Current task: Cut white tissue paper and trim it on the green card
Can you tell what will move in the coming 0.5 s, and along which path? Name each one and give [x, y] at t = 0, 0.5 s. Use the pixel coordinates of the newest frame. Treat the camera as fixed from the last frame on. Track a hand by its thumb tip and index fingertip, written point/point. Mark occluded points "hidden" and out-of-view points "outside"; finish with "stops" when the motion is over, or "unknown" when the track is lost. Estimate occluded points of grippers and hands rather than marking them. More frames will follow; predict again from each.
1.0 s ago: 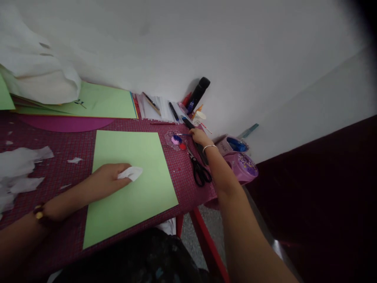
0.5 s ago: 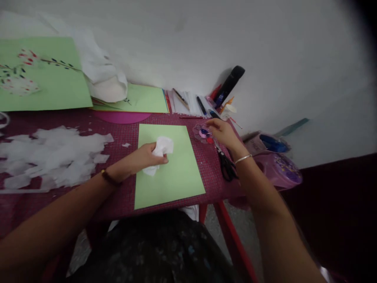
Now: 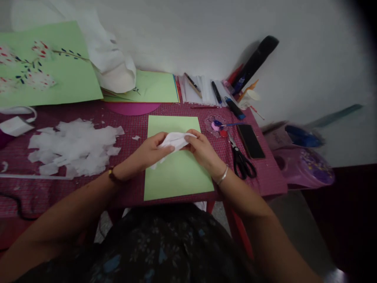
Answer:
left hand: [177, 150]/[174, 144] [164, 135]/[161, 139]
right hand: [182, 137]/[186, 139] [190, 136]/[189, 136]

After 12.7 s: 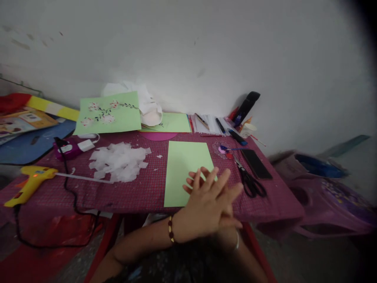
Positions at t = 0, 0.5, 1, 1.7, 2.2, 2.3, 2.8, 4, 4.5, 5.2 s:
white tissue paper sheet: hidden hidden hidden [197, 147] [190, 153] [191, 157] [191, 152] [188, 151] [191, 150] [190, 146]
left hand: [246, 236]/[247, 194] [234, 223]/[240, 186] [230, 211]/[239, 184] [187, 148]/[188, 144] [191, 156]/[189, 157] [191, 158]/[190, 157] [185, 153]/[183, 156] [184, 147]/[180, 150] [186, 147]/[180, 150] [182, 146]/[178, 150]

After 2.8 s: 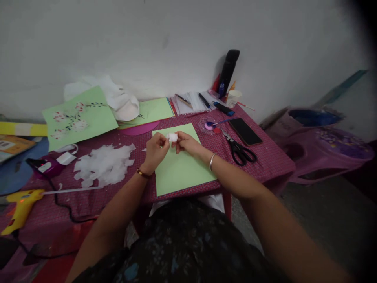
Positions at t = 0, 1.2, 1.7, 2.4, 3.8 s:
white tissue paper sheet: [173, 138] [169, 138] [172, 137] [169, 132] [161, 139]
left hand: [167, 141]/[165, 144] [162, 135]/[160, 139] [164, 135]/[160, 139] [160, 134]/[157, 140] [151, 129]/[149, 133]
right hand: [176, 145]/[171, 138] [185, 129]/[189, 128] [175, 138]/[174, 135] [178, 132]/[181, 133] [178, 133]/[180, 131]

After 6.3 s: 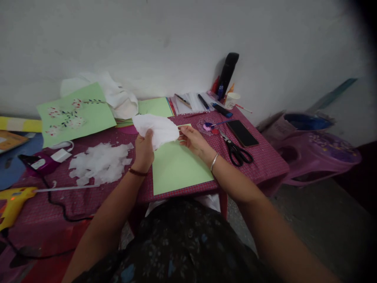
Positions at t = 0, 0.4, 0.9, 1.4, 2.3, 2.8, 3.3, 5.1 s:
white tissue paper sheet: [157, 130] [162, 130] [162, 131] [167, 140] [162, 132] [176, 144] [172, 141] [176, 145]
left hand: [153, 129]/[154, 127] [155, 130]/[160, 134] [146, 127]/[148, 137] unknown
right hand: [178, 129]/[180, 131] [171, 136]/[175, 137] [176, 136]/[180, 136] [175, 136]/[175, 135] [177, 133]/[179, 135] [178, 132]/[181, 131] unknown

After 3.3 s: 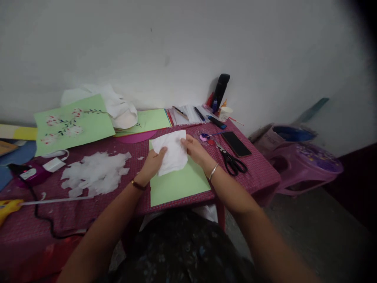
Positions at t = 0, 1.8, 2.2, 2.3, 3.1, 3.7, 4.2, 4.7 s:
white tissue paper sheet: [171, 151] [174, 154] [172, 155] [173, 159] [183, 150] [167, 144] [171, 147] [167, 144]

